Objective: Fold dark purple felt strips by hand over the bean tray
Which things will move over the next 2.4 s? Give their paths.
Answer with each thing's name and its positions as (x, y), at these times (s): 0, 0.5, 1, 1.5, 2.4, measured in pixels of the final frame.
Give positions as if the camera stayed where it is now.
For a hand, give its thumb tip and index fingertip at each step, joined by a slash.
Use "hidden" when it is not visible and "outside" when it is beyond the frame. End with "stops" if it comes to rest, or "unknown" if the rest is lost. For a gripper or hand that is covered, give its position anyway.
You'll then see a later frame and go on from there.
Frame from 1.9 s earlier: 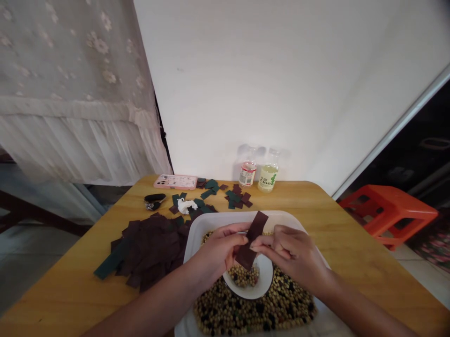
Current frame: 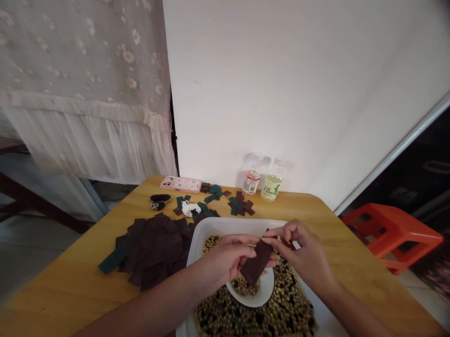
dark purple felt strip: (257, 260) (254, 266) (238, 231) (238, 232) (243, 239)
left hand: (261, 256)/(272, 244) (262, 249)/(270, 246) (239, 222)/(243, 215) (238, 221)/(242, 212) (244, 229)/(251, 221)
right hand: (270, 236)/(290, 241) (269, 239)/(294, 250) (257, 271)/(276, 274) (276, 244)/(276, 242) (271, 264)/(259, 261)

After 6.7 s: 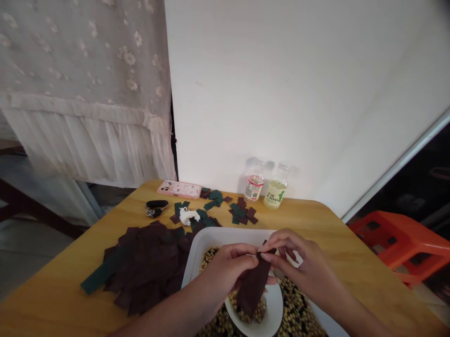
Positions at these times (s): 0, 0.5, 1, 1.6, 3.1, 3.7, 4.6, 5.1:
right hand: (266, 252)/(264, 248) (270, 257)/(266, 253) (273, 252)/(292, 262) (275, 255)/(298, 275) (278, 256)/(305, 269) (276, 253)/(300, 270) (277, 253)/(302, 274) (279, 253)/(304, 274)

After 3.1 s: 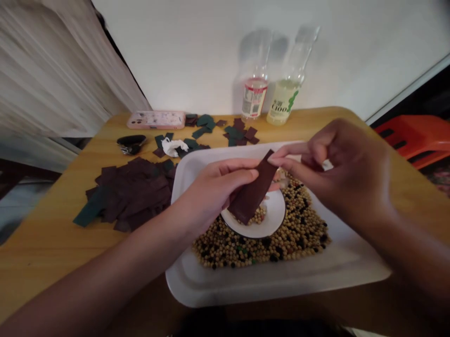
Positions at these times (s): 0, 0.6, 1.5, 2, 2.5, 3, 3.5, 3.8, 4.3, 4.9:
dark purple felt strip: (254, 189) (244, 193) (246, 191) (248, 196) (249, 199) (249, 200) (248, 199) (248, 198) stops
right hand: (278, 165)/(318, 172) (276, 162)/(310, 175) (278, 162)/(313, 179) (280, 161)/(317, 178) (279, 165)/(317, 185) (280, 165)/(316, 187) (279, 170)/(314, 191) (279, 169)/(315, 190) (279, 167)/(316, 189) (285, 164)/(324, 187)

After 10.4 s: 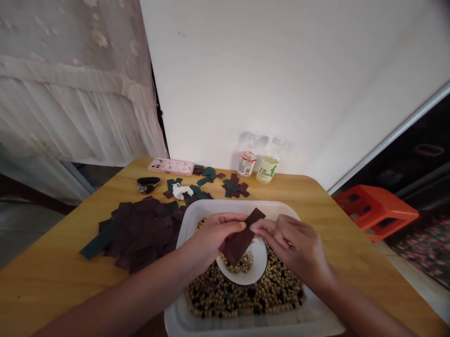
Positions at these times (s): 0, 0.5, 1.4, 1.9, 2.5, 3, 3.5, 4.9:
left hand: (251, 225)/(257, 218) (251, 224)/(257, 219) (255, 229)/(260, 225) (255, 231)/(261, 226) (253, 228)/(260, 221) (253, 232)/(259, 223) (254, 233)/(260, 224) (253, 242)/(265, 229)
right hand: (264, 228)/(287, 249) (265, 226)/(288, 246) (263, 221)/(285, 230) (259, 226)/(270, 225) (260, 221)/(270, 219) (262, 218)/(272, 216) (264, 218)/(281, 223) (262, 227)/(292, 245)

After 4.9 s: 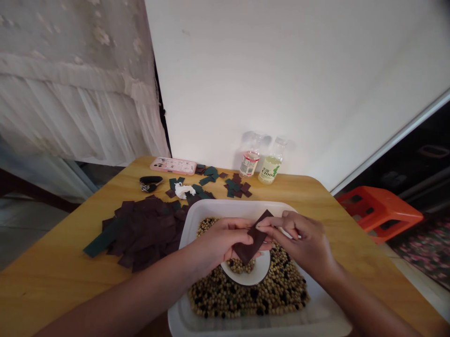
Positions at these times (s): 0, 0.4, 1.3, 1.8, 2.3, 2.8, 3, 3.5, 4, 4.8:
dark purple felt strip: (253, 238) (254, 238) (252, 241) (254, 239) (255, 240) (255, 238) (255, 237) (256, 228) (254, 233) (250, 233)
left hand: (257, 243)/(269, 231) (256, 243)/(268, 224) (257, 243)/(268, 225) (256, 244)/(268, 228) (260, 245)/(270, 232) (259, 244)/(271, 231) (258, 242)/(269, 229) (255, 235)/(263, 225) (254, 238)/(267, 225) (256, 230)/(264, 219)
right hand: (266, 228)/(297, 247) (266, 228)/(295, 247) (266, 226)/(295, 243) (266, 225)/(293, 245) (265, 228)/(295, 247) (265, 231)/(295, 250) (265, 229)/(295, 249) (264, 229)/(295, 249) (271, 221)/(303, 242) (265, 228)/(280, 231)

